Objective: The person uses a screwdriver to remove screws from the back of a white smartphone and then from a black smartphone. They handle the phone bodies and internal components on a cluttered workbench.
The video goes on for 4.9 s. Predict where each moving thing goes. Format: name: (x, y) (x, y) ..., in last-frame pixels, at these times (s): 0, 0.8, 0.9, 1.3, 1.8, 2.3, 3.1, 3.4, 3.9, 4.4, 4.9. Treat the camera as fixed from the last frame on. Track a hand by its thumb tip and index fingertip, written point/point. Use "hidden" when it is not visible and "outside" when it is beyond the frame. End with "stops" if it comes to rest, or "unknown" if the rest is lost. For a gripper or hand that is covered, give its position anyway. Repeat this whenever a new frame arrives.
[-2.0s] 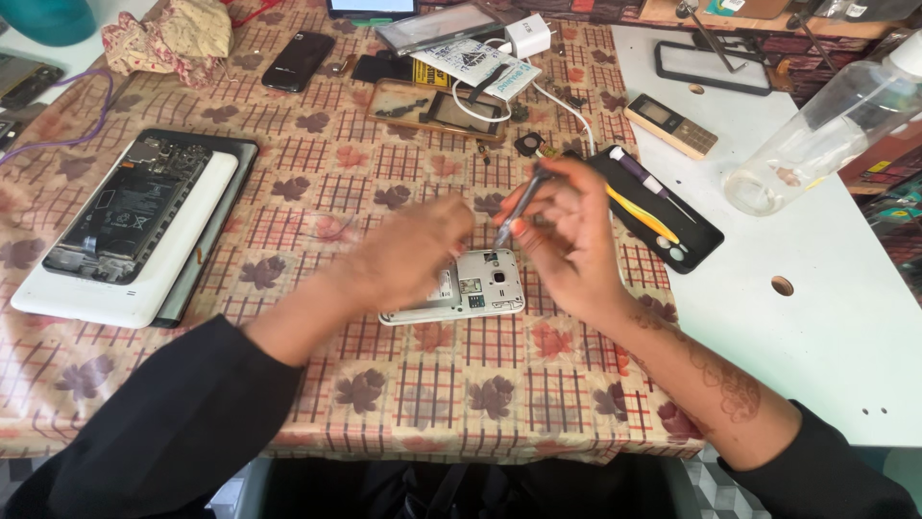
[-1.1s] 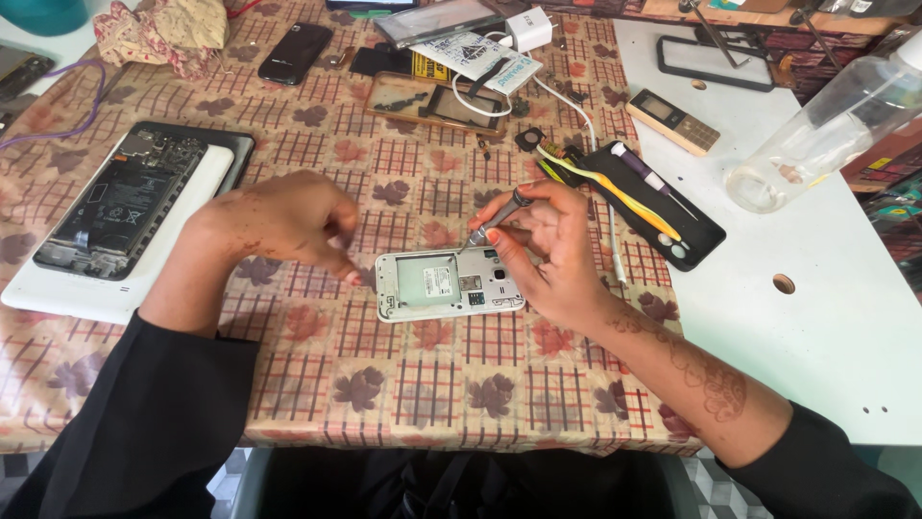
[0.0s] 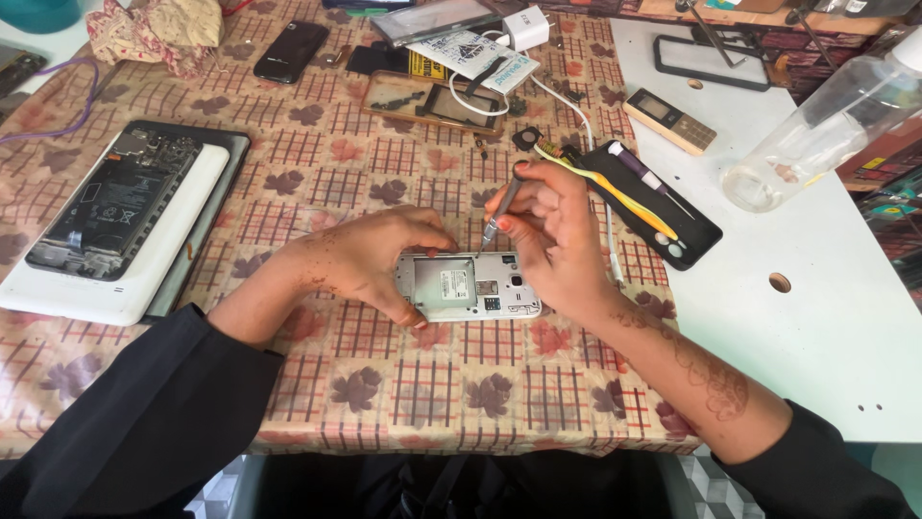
grey precision screwdriver: (500, 213) (495, 217) (496, 217) (491, 218) (495, 214) (493, 215) (492, 222) (493, 221) (498, 223) (495, 229) (486, 248)
left hand: (409, 329)/(450, 254) (411, 330)/(451, 256) (411, 330)/(451, 256) (410, 330)/(451, 255) (411, 329)/(449, 255) (414, 329)/(452, 258) (463, 279)/(472, 251) (460, 271)/(472, 251) (462, 264)/(472, 251) (432, 253)/(444, 246) (325, 263)/(316, 255)
right hand: (499, 224)/(519, 170) (487, 236)/(513, 176) (488, 234)/(513, 173) (483, 238)/(503, 174) (486, 236)/(511, 164) (492, 237)/(512, 168) (481, 243)/(498, 178) (497, 235)/(504, 180) (500, 235)/(515, 179) (497, 243)/(512, 181) (487, 257)/(483, 199)

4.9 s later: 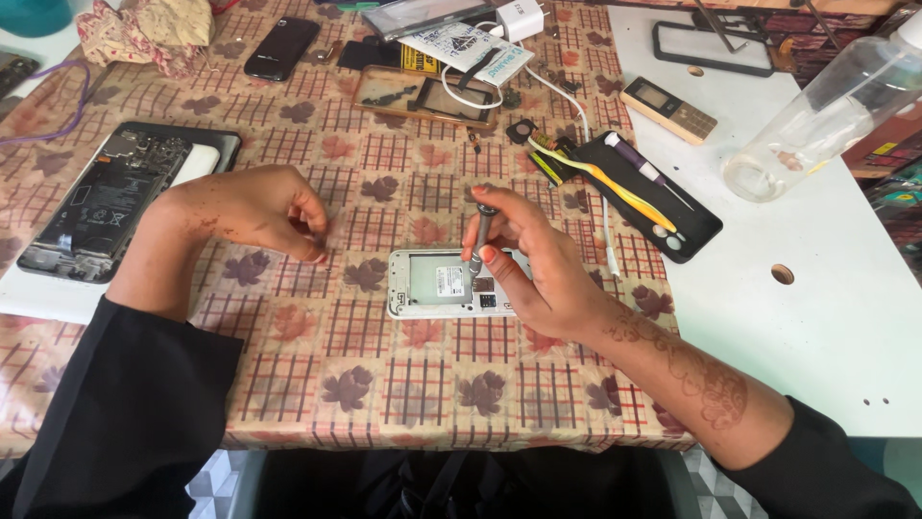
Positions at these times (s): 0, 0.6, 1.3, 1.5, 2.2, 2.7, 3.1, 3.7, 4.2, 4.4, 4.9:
white smartphone with open back: (461, 283) (489, 290) (491, 291) (490, 291) (491, 291) (490, 291) (498, 288) stops
grey precision screwdriver: (480, 245) (489, 241) (479, 235) (471, 238) (490, 234) (474, 235) (480, 234) (468, 257) (457, 278) (448, 289) (456, 271)
left hand: (321, 263)/(312, 254) (334, 254)/(328, 249) (455, 292)/(468, 259) (453, 286)/(457, 261) (448, 274)/(460, 257) (417, 343)/(463, 257) (424, 338)/(462, 272) stops
right hand: (481, 254)/(475, 195) (491, 253)/(477, 199) (475, 257)/(486, 194) (469, 262)/(474, 205) (488, 248)/(518, 188) (472, 255)/(477, 202) (473, 260)/(492, 186) (464, 292)/(485, 212) (453, 316)/(455, 238) (445, 329)/(446, 272) (456, 297)/(460, 240)

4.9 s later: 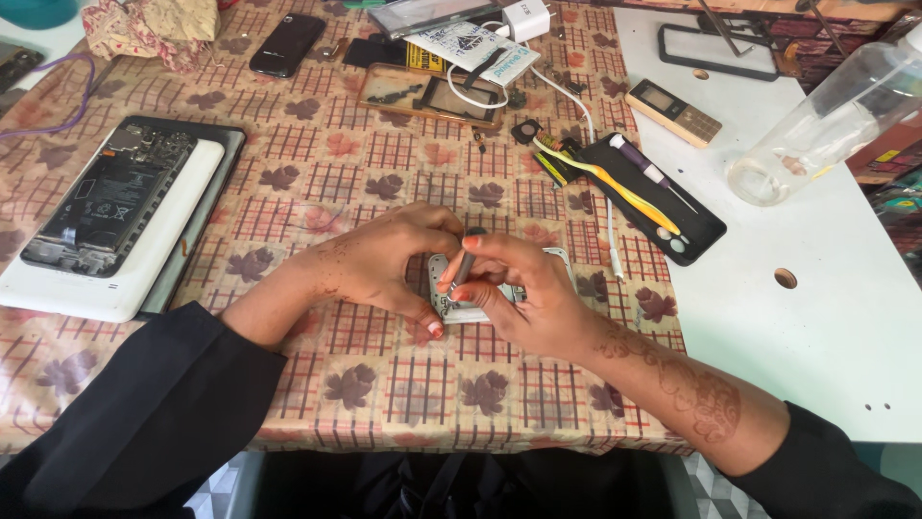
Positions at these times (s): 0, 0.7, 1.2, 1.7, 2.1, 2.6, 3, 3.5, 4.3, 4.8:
left hand: (429, 334)/(465, 264) (427, 332)/(467, 262) (431, 339)/(458, 271) (432, 337)/(467, 267) (431, 336)/(450, 278) (433, 337)/(461, 267) (431, 338)/(463, 264) (432, 336)/(464, 270) (430, 336)/(469, 266) (429, 337)/(468, 263)
right hand: (462, 295)/(467, 238) (449, 311)/(455, 245) (455, 299)/(468, 227) (465, 286)/(472, 223) (455, 297)/(459, 229) (456, 304)/(462, 231) (459, 296)/(463, 228) (457, 295)/(471, 226) (464, 289)/(480, 218) (467, 283)/(486, 208)

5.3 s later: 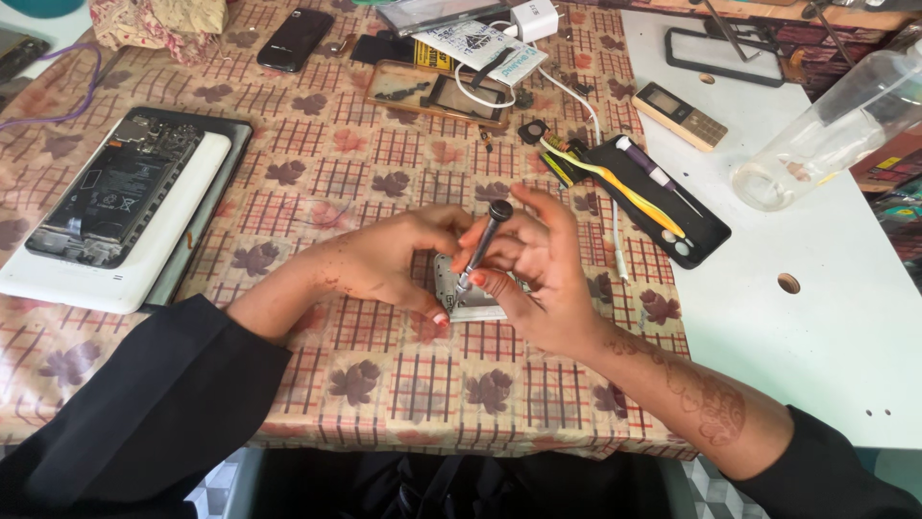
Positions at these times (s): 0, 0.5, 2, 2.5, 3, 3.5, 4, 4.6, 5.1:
grey precision screwdriver: (480, 251) (471, 259) (475, 262) (482, 261) (481, 262) (474, 265) (474, 264) (470, 268) (467, 272)
left hand: (440, 327)/(466, 275) (438, 326)/(447, 290) (444, 325)/(453, 295) (446, 323)/(456, 294) (448, 324)/(455, 296) (447, 322)/(461, 293) (442, 324)/(466, 292) (438, 327)/(464, 295) (437, 327)/(455, 298)
right hand: (475, 277)/(508, 190) (471, 284)/(492, 210) (475, 286)/(487, 217) (483, 282)/(497, 213) (482, 283)/(499, 214) (476, 285)/(486, 220) (474, 288)/(483, 220) (470, 293)/(475, 225) (465, 293)/(473, 231)

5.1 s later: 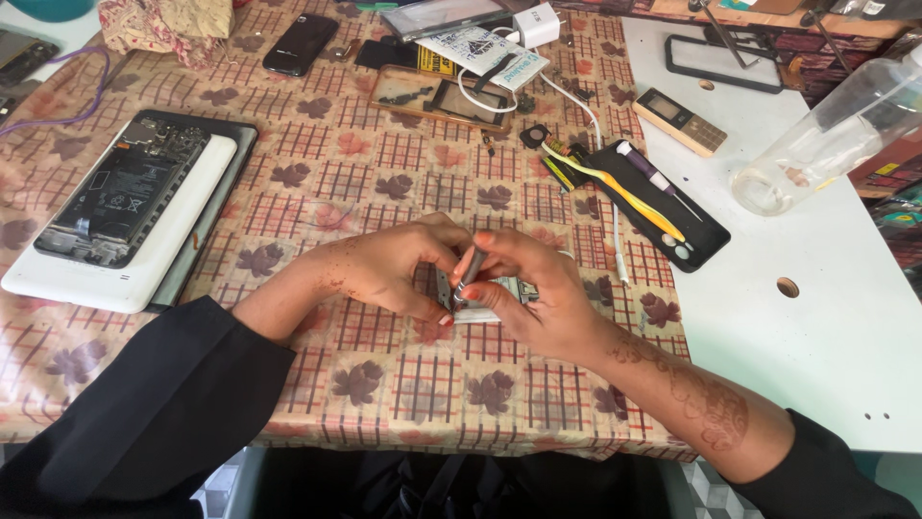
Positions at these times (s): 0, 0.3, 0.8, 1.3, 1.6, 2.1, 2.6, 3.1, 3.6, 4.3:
grey precision screwdriver: (470, 274) (469, 278) (473, 270) (474, 270) (477, 270) (484, 264) (477, 267) (478, 266) (482, 264) (498, 236)
left hand: (440, 329)/(457, 300) (439, 328)/(452, 296) (441, 328)/(450, 299) (442, 328)/(452, 298) (449, 324)/(455, 297) (447, 319)/(459, 295) (444, 311)/(470, 283) (440, 326)/(454, 295) (449, 321)/(455, 296) (353, 221)/(341, 209)
right hand: (468, 295)/(477, 233) (470, 298)/(478, 230) (474, 292)/(479, 228) (479, 286)/(488, 226) (478, 287)/(492, 225) (487, 283)/(506, 218) (479, 289)/(494, 223) (482, 288)/(498, 222) (484, 285)/(505, 219) (492, 253)/(489, 199)

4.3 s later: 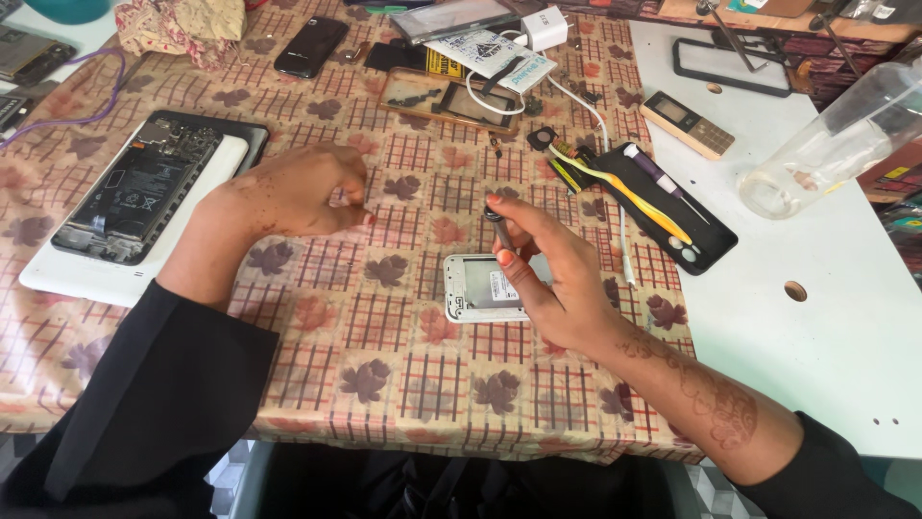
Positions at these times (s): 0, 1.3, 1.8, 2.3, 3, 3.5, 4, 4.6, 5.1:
grey precision screwdriver: (504, 239) (520, 234) (513, 235) (514, 235) (513, 235) (512, 236) (512, 236) (509, 239) (478, 243)
left hand: (360, 223)/(349, 210) (365, 252)/(337, 250) (361, 259)/(338, 253) (354, 270)/(346, 250) (348, 264)/(346, 249) (345, 263)/(347, 248) (333, 269)/(344, 247) (355, 255)/(358, 249) (450, 355)/(481, 257)
right hand: (499, 255)/(496, 202) (509, 249)/(559, 205) (502, 252)/(546, 212) (501, 252)/(543, 211) (500, 253)/(542, 212) (499, 254)/(539, 211) (499, 255)/(539, 211) (499, 255)/(532, 212) (472, 266)/(490, 210)

